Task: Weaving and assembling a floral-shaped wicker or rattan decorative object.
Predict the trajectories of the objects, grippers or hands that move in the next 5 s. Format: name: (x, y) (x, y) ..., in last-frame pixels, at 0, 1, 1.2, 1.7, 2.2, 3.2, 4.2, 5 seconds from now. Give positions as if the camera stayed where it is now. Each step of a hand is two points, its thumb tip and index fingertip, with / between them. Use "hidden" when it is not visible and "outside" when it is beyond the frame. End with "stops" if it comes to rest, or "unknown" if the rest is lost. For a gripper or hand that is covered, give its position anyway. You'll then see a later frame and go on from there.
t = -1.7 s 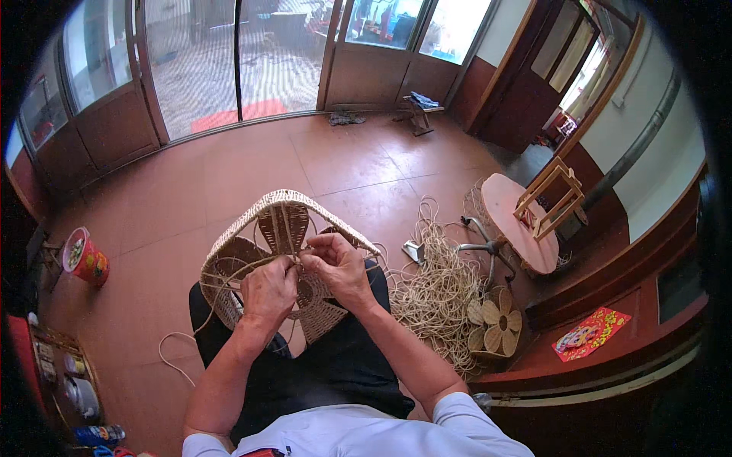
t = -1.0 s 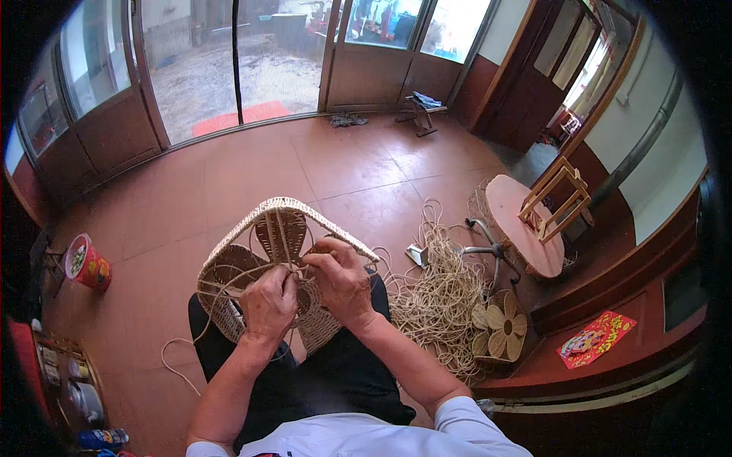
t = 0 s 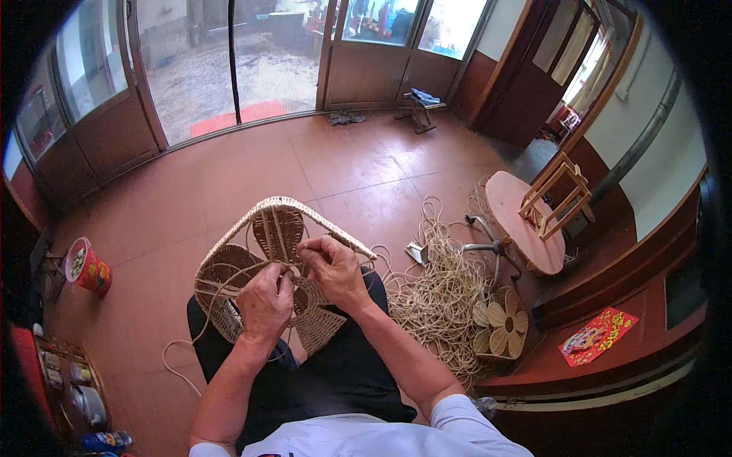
long tan weaving cord: (242, 272) (284, 244) (284, 244) (283, 243) (284, 241) (283, 242) (285, 243) (288, 245)
left hand: (286, 275)/(283, 271) (284, 264)/(277, 244) (283, 267)/(276, 246) (281, 266)/(276, 246) (277, 266)/(282, 252) (280, 278)/(281, 250) (279, 282)/(283, 254) (277, 280)/(284, 257)
right hand: (303, 251)/(299, 248) (304, 260)/(304, 251) (302, 262)/(299, 253) (296, 264)/(298, 258) (296, 267)/(295, 260) (303, 275)/(299, 268) (298, 274)/(297, 266) (297, 269)/(304, 262)

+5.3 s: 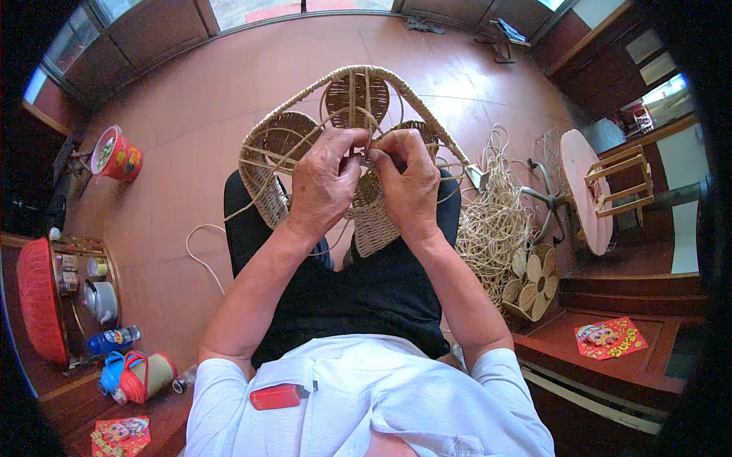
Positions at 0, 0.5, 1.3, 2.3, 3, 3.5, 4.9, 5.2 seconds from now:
long tan weaving cord: (372, 121) (367, 126) (365, 129) (312, 174) (295, 176) (287, 176) (331, 147) (332, 145)
left hand: (354, 156)/(364, 134) (357, 159)/(362, 137) (355, 165)/(360, 138) (269, 196)/(270, 183) (257, 199)/(259, 188) (249, 190)/(248, 183) (326, 152)/(339, 149) (323, 149)/(333, 147)
right hand: (376, 151)/(384, 146) (378, 160)/(382, 154) (371, 164)/(375, 158) (371, 165)/(371, 159) (371, 158)/(372, 135) (352, 165)/(358, 149) (334, 154)/(346, 143) (339, 144)/(347, 132)

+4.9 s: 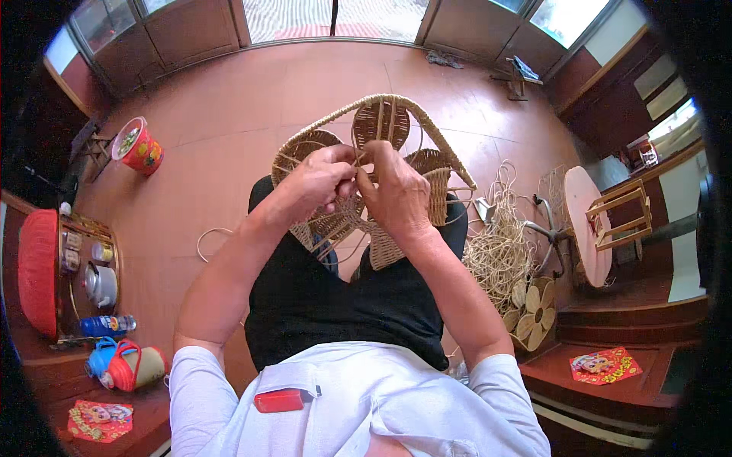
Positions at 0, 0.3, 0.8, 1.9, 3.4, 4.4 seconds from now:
long tan weaving cord: (357, 163) (358, 162) (368, 158) (442, 260) (324, 258) (326, 257)
left hand: (353, 168)/(363, 167) (349, 164)/(358, 165) (366, 183)/(368, 164) (328, 272)/(330, 263) (243, 259)/(225, 262) (237, 236)/(221, 237)
right hand: (359, 170)/(370, 161) (364, 162)/(372, 152) (372, 168)/(373, 163) (575, 228)/(576, 230) (439, 219)/(445, 205) (563, 284)/(568, 278)

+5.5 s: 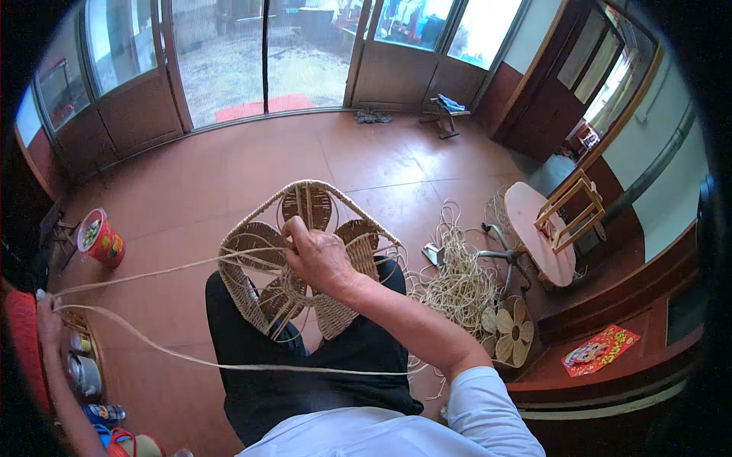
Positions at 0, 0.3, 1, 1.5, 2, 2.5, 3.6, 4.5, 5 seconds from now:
flower-patterned woven wicker frame: (307, 259) (317, 258) (307, 259) (305, 256) (300, 265) (295, 271) (304, 263) stops
long tan weaving cord: (149, 340) (206, 381) (266, 389) (288, 387) (290, 392) (295, 400) (295, 395) (319, 256) (341, 247)
left hand: (65, 304)/(60, 304) (97, 348)/(91, 339) (209, 366)/(210, 361) (235, 288)/(225, 275) (223, 288)/(217, 274) (222, 300)/(212, 284) (232, 291)/(218, 267) (292, 278)/(294, 266) (292, 282)/(299, 266)
right hand: (289, 246)/(291, 231) (285, 243)/(285, 222) (288, 242)/(289, 227) (288, 240)/(289, 225) (282, 250)/(283, 240) (280, 270)/(279, 256) (286, 256)/(286, 241) (344, 262)/(346, 256) (383, 245)/(383, 239)

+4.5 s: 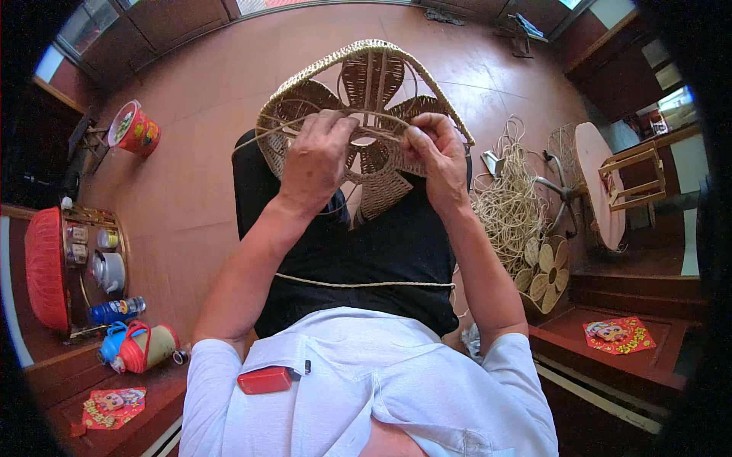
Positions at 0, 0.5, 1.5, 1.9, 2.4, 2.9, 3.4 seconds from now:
long tan weaving cord: (383, 115) (411, 110) (389, 34) (377, 44) (377, 71) (496, 170) (426, 151)
left hand: (347, 137)/(353, 122) (346, 143)/(357, 125) (367, 130)/(367, 119) (366, 138)/(366, 125) stops
right hand: (412, 127)/(414, 122) (460, 117)/(460, 112) (394, 120)/(396, 89) (379, 109)/(386, 83) (391, 122)/(400, 98) (604, 224)/(602, 216) (486, 152)/(492, 135)

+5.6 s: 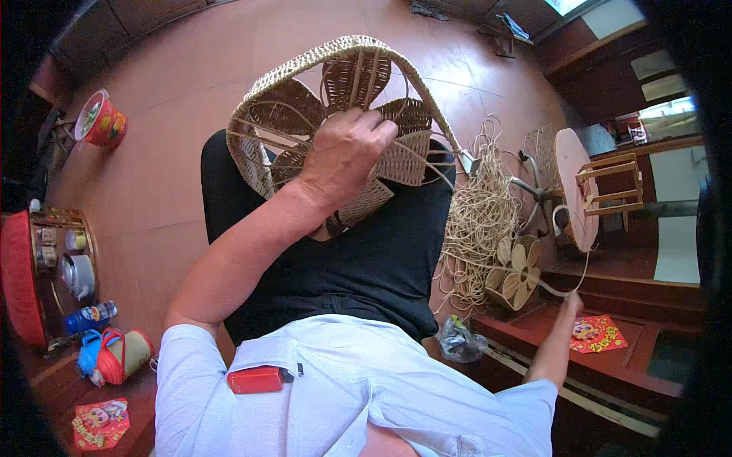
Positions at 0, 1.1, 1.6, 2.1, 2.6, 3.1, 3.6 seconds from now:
long tan weaving cord: (440, 175) (429, 130) (226, 156) (219, 223) (305, 239) (235, 255) (334, 226)
left hand: (386, 141)/(389, 133) (380, 125)/(371, 94) (107, 180)/(117, 161) (67, 303)/(65, 309) (270, 184)/(271, 165) (47, 315)/(49, 323) (277, 265)/(280, 232)
right hand: (581, 288)/(574, 303) (467, 181)/(472, 172) (358, 142)/(366, 133) (385, 141)/(393, 139) (384, 140)/(391, 136) (387, 137)/(400, 132) (377, 130)/(399, 136)

